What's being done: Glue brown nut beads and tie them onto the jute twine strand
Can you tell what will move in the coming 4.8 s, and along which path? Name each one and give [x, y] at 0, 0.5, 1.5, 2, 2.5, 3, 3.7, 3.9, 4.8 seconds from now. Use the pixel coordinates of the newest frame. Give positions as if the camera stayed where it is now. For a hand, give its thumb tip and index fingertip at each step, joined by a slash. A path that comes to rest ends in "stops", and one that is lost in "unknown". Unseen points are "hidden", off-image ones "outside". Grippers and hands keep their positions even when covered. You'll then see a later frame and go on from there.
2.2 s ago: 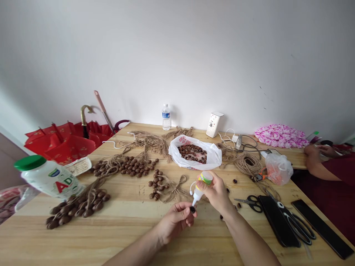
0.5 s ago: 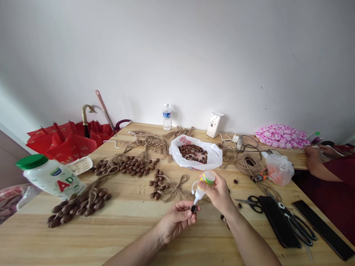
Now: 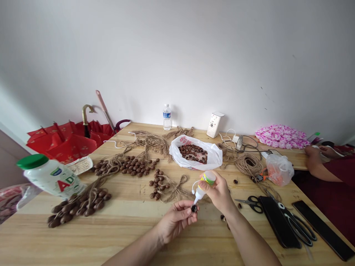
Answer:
right hand: [199, 181]/[201, 180] [199, 181]/[201, 179] [198, 182]/[201, 181] [198, 183]/[202, 180] [197, 186]/[200, 181] [193, 193]/[197, 185] stops

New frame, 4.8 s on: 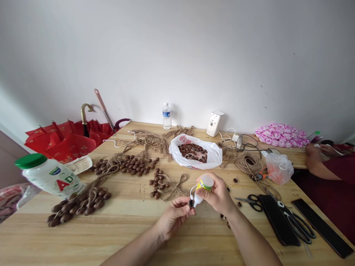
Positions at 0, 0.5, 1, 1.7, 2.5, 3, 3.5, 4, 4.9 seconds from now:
small white glue bottle with yellow label: [204, 188] [204, 187] [205, 186] [203, 189] [204, 198] [204, 192] [203, 198] [204, 196] [203, 182]
right hand: [194, 192]/[199, 184] [196, 188]/[200, 182] [197, 189]/[201, 182] [196, 194]/[198, 184] [200, 216]/[198, 196] [200, 207]/[198, 189] [200, 218]/[196, 195] [203, 213]/[198, 193] [200, 180]/[200, 177]

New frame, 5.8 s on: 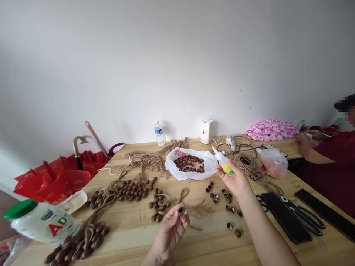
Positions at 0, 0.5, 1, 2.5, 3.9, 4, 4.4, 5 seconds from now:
small white glue bottle with yellow label: [224, 163] [228, 172] [220, 177] stops
dark brown nut shell half: [181, 211] [198, 247] [187, 248] [177, 216] [178, 217] [177, 216] [173, 212] [171, 211]
left hand: [178, 212]/[181, 206] [196, 241]/[198, 239] [184, 245]/[187, 243] [174, 218]/[178, 213] [175, 218]/[178, 213] [174, 217]/[178, 213] [171, 213]/[173, 209] [168, 212]/[172, 207]
right hand: [227, 160]/[226, 162] [221, 175]/[228, 169] [218, 183]/[221, 177] [189, 229]/[188, 228] [187, 224]/[188, 228] [190, 220]/[189, 224] [199, 210]/[197, 213] [196, 210]/[192, 209]

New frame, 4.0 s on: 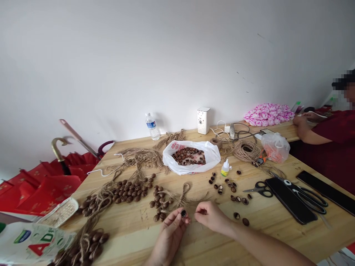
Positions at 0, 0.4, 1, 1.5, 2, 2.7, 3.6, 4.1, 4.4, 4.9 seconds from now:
dark brown nut shell half: [183, 214] [178, 211] [175, 210] [180, 212] [181, 213] [182, 213] [184, 216] stops
left hand: [180, 216]/[183, 211] [176, 212]/[178, 207] [172, 211]/[176, 205] [177, 213]/[181, 208] [178, 214]/[182, 209] [179, 213]/[184, 209] [182, 214]/[186, 211] stops
right hand: [197, 215]/[196, 219] [205, 203]/[203, 206] [202, 204]/[198, 203] [204, 211]/[198, 219] [189, 226]/[184, 229] [192, 208]/[190, 210] [191, 211]/[189, 212] stops

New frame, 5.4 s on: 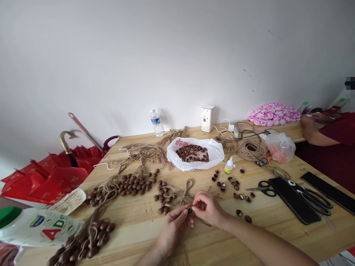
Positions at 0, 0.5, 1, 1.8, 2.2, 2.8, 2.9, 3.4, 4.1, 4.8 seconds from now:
right hand: [194, 207]/[195, 207] [195, 208]/[195, 206] [195, 207]/[196, 208] [195, 205]/[196, 209] [230, 169]/[226, 168] [227, 177]/[221, 177] [227, 175]/[222, 175] [208, 229]/[199, 222] [234, 175]/[231, 177] [259, 191]/[249, 187]

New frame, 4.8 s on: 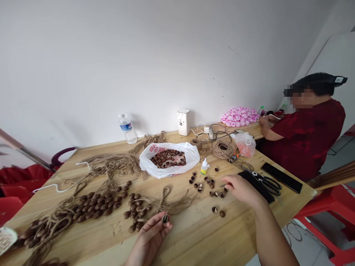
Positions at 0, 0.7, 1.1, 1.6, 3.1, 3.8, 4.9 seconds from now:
brown nut shell half: [216, 194] [215, 193] [200, 200] hidden [198, 199] stops
brown nut shell half with pale inside: [215, 210] [215, 210] [215, 210] [215, 210] [215, 210] [215, 210] [175, 218]
right hand: [229, 186]/[220, 184] [217, 195]/[214, 192] [201, 206]/[199, 200] [191, 207]/[191, 207] [223, 173]/[219, 170] [217, 182]/[215, 181] [177, 220]/[172, 220]

